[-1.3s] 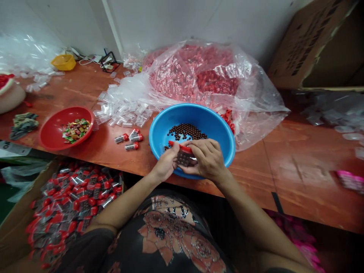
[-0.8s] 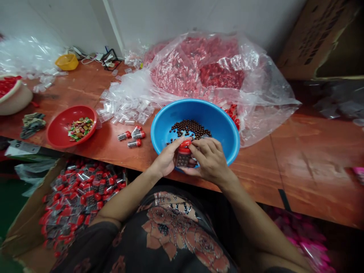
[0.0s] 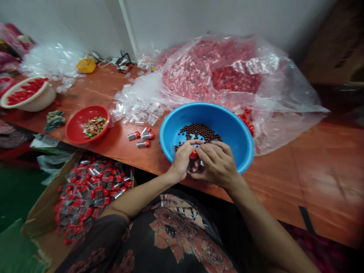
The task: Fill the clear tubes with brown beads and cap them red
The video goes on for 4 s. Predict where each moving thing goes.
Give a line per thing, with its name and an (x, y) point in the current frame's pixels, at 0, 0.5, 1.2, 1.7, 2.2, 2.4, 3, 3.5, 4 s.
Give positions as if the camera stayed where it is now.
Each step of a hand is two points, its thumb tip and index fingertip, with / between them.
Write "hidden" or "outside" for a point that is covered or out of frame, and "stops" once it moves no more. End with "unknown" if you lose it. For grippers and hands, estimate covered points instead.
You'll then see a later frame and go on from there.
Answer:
clear plastic tube: hidden hidden (218, 145) (198, 141) (181, 137) (188, 142) (218, 142) (221, 137) (204, 143)
red plastic caps: hidden hidden hidden hidden hidden (253, 131) (284, 144) (272, 142) (231, 137)
left hand: (198, 144)/(204, 143) (153, 131)/(153, 130) unknown
right hand: (189, 168)/(190, 151) (197, 159)/(208, 140) (265, 146)/(280, 137) (247, 129)/(241, 127) unknown

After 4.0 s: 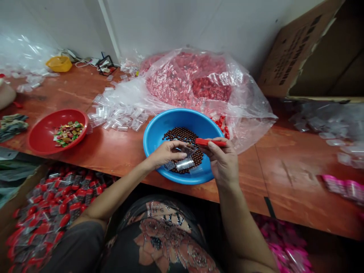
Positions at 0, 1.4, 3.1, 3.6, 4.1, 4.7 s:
clear plastic tube: (187, 149) (182, 155) hidden hidden (127, 141) (127, 141)
red plastic caps: (209, 143) (186, 149) hidden hidden hidden hidden
clear plastic tubes: (170, 165) (170, 165) (170, 165) (170, 165) (173, 164) (166, 144)
left hand: (188, 156)/(191, 147) (185, 150)/(188, 151) (136, 128)/(141, 128) (159, 129)/(159, 129) (172, 168)/(177, 166) (171, 141)/(168, 138)
right hand: (210, 142)/(214, 141) (180, 163)/(186, 147) (213, 145)/(222, 130) (218, 136)/(217, 136) unknown

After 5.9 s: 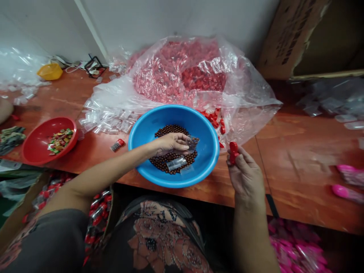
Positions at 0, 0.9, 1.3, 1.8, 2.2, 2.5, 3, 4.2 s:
clear plastic tubes: (192, 143) (165, 152) (167, 152) (167, 151) (168, 154) (165, 157) (166, 160) (162, 165)
red plastic caps: (233, 152) (190, 139) (175, 137) (181, 142) (176, 147) (171, 152) (171, 151) (166, 154)
left hand: (189, 150)/(190, 142) (169, 157)/(172, 148) (169, 154)/(174, 149) (170, 155)/(174, 148) (171, 158)/(176, 149) (168, 158)/(175, 151) (164, 144)/(176, 147) (167, 142)/(169, 160)
right hand: (234, 154)/(237, 147) (189, 139)/(194, 128) (181, 140)/(184, 134) (186, 143)/(189, 135) (179, 148)/(184, 148) (174, 155)/(171, 148) (168, 167)/(170, 149) (161, 172)/(165, 148)

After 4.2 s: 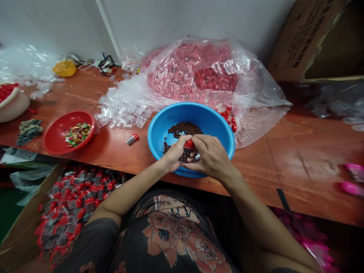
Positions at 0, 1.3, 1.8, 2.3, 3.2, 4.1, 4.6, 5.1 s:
clear plastic tube: (132, 140) (104, 162) hidden hidden hidden hidden hidden hidden
clear plastic tubes: hidden (162, 144) (167, 141) (172, 138) (195, 135) (205, 133) (190, 148) (190, 152)
red plastic caps: hidden hidden hidden hidden (230, 118) (241, 122) (205, 139) (200, 148)
left hand: (191, 133)/(192, 150) (103, 163)/(103, 158) (161, 141)/(158, 141) (169, 142)/(174, 133) (196, 140)/(196, 133) (206, 136)/(210, 131) (190, 147)/(194, 146) (191, 154)/(197, 150)
right hand: (183, 161)/(188, 139) (237, 139)/(251, 127) unknown

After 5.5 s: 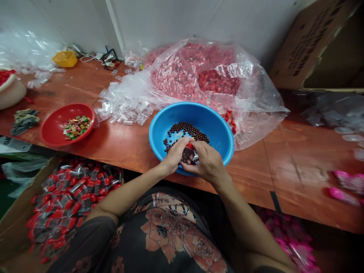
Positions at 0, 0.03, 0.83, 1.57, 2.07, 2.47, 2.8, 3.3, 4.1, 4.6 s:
clear plastic tubes: (188, 155) (188, 155) (189, 147) hidden hidden hidden hidden hidden hidden hidden
red plastic caps: (191, 145) (190, 146) (190, 136) hidden hidden hidden hidden hidden hidden hidden
clear plastic tubes: hidden hidden hidden (191, 156) (191, 156) (196, 149) (168, 138) (190, 145) (209, 139) (197, 134)
left hand: (188, 136)/(196, 141) (189, 137)/(196, 140) (185, 120)/(202, 139) (117, 147)/(121, 150) (177, 148)/(173, 148) (191, 155)/(192, 152) (167, 141)/(167, 139) (189, 149)/(187, 148) (203, 144)/(204, 139) (196, 142)/(199, 132)
right hand: (182, 160)/(187, 144) (181, 161)/(186, 145) (180, 158)/(187, 130) (224, 137)/(239, 120) (234, 126)/(232, 124) (200, 152)/(195, 150) (211, 120)/(208, 113) (226, 134)/(223, 132) (226, 138)/(224, 137) (245, 128)/(251, 129)

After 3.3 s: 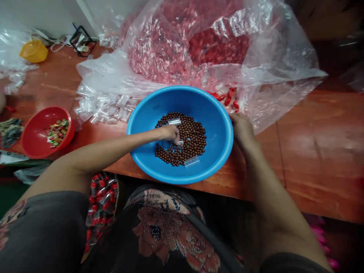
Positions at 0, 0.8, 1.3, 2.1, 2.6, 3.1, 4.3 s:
clear plastic tubes: (179, 142) (194, 139) (170, 141) (160, 156) (160, 161) (162, 165) (159, 175)
red plastic caps: hidden hidden (234, 116) (173, 148) (172, 153) (171, 153) (175, 159)
left hand: (179, 145)/(178, 143) (190, 143)/(193, 135) (175, 146)/(181, 131) (172, 158)/(177, 140) (170, 161)/(176, 144) (169, 163)/(174, 147) (157, 144)/(175, 138)
right hand: (224, 121)/(222, 118) (225, 126)/(224, 125) (248, 114)/(256, 115) (182, 152)/(175, 143) (185, 160)/(173, 152) (185, 161)/(171, 153) (179, 164)/(183, 150)

